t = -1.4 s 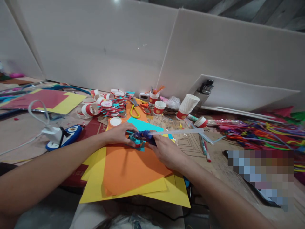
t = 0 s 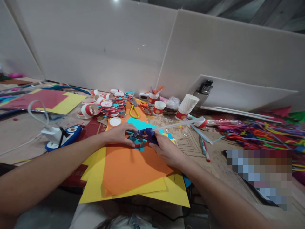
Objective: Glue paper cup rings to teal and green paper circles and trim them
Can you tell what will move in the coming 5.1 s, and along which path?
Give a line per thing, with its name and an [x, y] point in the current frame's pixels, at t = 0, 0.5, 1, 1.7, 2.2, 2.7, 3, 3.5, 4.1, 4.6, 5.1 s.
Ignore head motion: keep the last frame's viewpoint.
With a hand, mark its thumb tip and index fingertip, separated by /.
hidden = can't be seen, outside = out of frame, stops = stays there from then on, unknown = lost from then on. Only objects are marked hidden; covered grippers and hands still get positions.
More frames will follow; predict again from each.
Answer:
blue hot glue gun: [148, 135] [148, 136] [149, 135] [156, 133] [162, 129] [167, 124] [175, 120] [176, 119] [176, 120] [175, 121] [179, 120]
teal paper sheet with cutouts: [142, 127] [142, 127] [142, 127] [142, 127] [142, 127] [142, 127] [142, 127] [143, 132] [141, 135] [138, 136] [135, 131]
red and white paper cup ring: [136, 140] [136, 140] [136, 140] [136, 140] [136, 140] [136, 140] [136, 140] [136, 140] [141, 145] [145, 147] [151, 132]
left hand: [135, 146]/[138, 135] [135, 146]/[138, 135] [135, 146]/[139, 136] [135, 146]/[138, 133] [135, 146]/[139, 133] [136, 128]/[138, 128] [135, 122]/[137, 123] [139, 132]/[148, 124] [142, 133]/[145, 125] [142, 135]/[145, 123] [137, 121]/[133, 120]
right hand: [150, 143]/[149, 138] [149, 145]/[148, 139] [150, 143]/[149, 138] [156, 141]/[154, 136] [160, 138]/[158, 129] [163, 133]/[162, 125] [171, 126]/[172, 125] [171, 126]/[174, 125] [171, 127]/[174, 125] [171, 127]/[173, 125] [174, 125]/[174, 123]

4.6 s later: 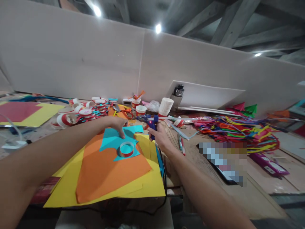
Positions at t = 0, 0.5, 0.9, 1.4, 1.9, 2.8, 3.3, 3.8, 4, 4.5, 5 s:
blue hot glue gun: [152, 122] [154, 120] [153, 120] [152, 121] [154, 118] [145, 131] [142, 134] stops
teal paper sheet with cutouts: [118, 140] [113, 134] [111, 141] [110, 147] stops
red and white paper cup ring: [127, 149] [131, 134] [129, 137] stops
left hand: [124, 138]/[127, 127] [118, 125]/[115, 125] [113, 134]/[108, 134] [123, 129]/[122, 128] [127, 137]/[131, 129] [127, 140]/[131, 130] [128, 140]/[131, 129] [128, 140]/[131, 125] stops
right hand: [148, 128]/[150, 125] [149, 125]/[151, 123] [147, 126]/[150, 124] [147, 126]/[150, 124] [150, 125]/[151, 123] [145, 137]/[143, 133] [142, 140]/[141, 136] [142, 139]/[142, 136] [144, 139]/[144, 137] [141, 140]/[141, 139] [141, 139]/[142, 137]

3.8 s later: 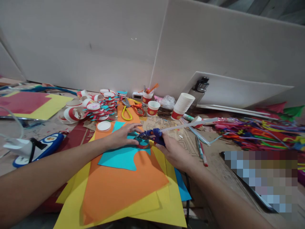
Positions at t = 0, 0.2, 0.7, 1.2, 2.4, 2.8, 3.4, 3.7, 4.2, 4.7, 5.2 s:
blue hot glue gun: [155, 135] [156, 136] [153, 137] [154, 136] [154, 136] [154, 137] [159, 134] stops
left hand: [139, 143]/[143, 125] [139, 143]/[143, 126] [139, 143]/[143, 125] [139, 143]/[143, 125] [139, 144]/[143, 125] [139, 144]/[143, 125] [138, 138]/[142, 127] [129, 138]/[135, 131] [128, 140]/[130, 133] [127, 141]/[130, 133] [127, 144]/[134, 133]
right hand: [156, 143]/[156, 138] [158, 143]/[157, 139] [154, 144]/[154, 142] [155, 143]/[155, 140] [156, 143]/[155, 139] [155, 144]/[155, 141] [158, 143]/[157, 135] [160, 143]/[159, 137] [160, 143]/[158, 134] [161, 143]/[158, 132] [162, 143]/[159, 132]

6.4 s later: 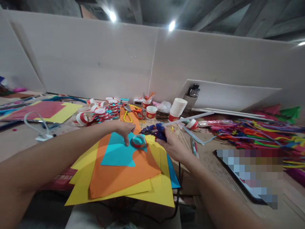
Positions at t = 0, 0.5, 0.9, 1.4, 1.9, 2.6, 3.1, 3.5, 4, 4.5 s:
blue hot glue gun: [157, 130] [163, 126] [157, 130] [153, 128] [149, 129] [148, 130] [146, 131] stops
teal paper sheet with cutouts: [121, 150] [131, 144] [128, 155] stops
red and white paper cup ring: [138, 141] [141, 132] [134, 137] stops
left hand: [128, 146]/[133, 133] [133, 131]/[130, 129] [127, 145]/[120, 140] [130, 127]/[133, 124] [131, 134]/[132, 125] [131, 138]/[134, 127] [131, 139]/[134, 127] [131, 140]/[134, 127] [130, 139]/[134, 125] [130, 139]/[134, 124]
right hand: [157, 138]/[156, 130] [161, 133]/[160, 128] [157, 137]/[156, 131] [152, 135]/[150, 128] [148, 135]/[148, 132] [148, 137]/[146, 131] [146, 138]/[144, 130] [145, 137]/[143, 130] [145, 137]/[145, 129] [145, 138]/[145, 132]

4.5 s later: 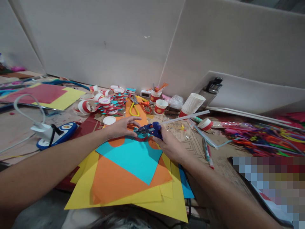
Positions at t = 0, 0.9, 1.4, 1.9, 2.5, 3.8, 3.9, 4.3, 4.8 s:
blue hot glue gun: [154, 130] [156, 131] [152, 131] [154, 129] [157, 129] [170, 125] [170, 125] [171, 124] [173, 122]
teal paper sheet with cutouts: [133, 157] [133, 157] [133, 157] [133, 157] [133, 157] [133, 157] [133, 157] [138, 155] [147, 147]
red and white paper cup ring: [141, 135] [141, 135] [141, 135] [141, 135] [141, 135] [141, 135] [141, 135] [143, 135] [142, 128]
left hand: [137, 136]/[142, 119] [138, 136]/[142, 120] [137, 136]/[142, 121] [137, 136]/[142, 120] [137, 136]/[142, 120] [135, 131]/[136, 129] [134, 132]/[137, 127] [132, 134]/[136, 129] [135, 129]/[136, 126]
right hand: [154, 137]/[154, 130] [155, 137]/[156, 135] [151, 137]/[152, 135] [154, 137]/[154, 132] [157, 137]/[159, 135] [167, 132]/[169, 134] [167, 132]/[169, 133] [167, 132]/[169, 134] [169, 130]/[169, 132]

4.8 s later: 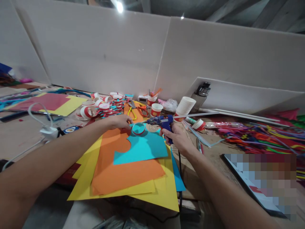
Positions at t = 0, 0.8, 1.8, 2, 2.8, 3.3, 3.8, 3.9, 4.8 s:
blue hot glue gun: [165, 122] [156, 126] [147, 129] [145, 129] stops
teal paper sheet with cutouts: [143, 146] [144, 150] [142, 153] stops
red and white paper cup ring: [138, 129] [134, 133] stops
left hand: [132, 131]/[133, 128] [133, 137]/[137, 121] stops
right hand: [162, 129]/[162, 132] [154, 133]/[153, 125] [148, 135]/[149, 132] [146, 134]/[147, 130] [146, 135]/[147, 131] [145, 135]/[145, 132] [142, 136]/[143, 131] [142, 136]/[142, 131] [146, 137]/[146, 133]

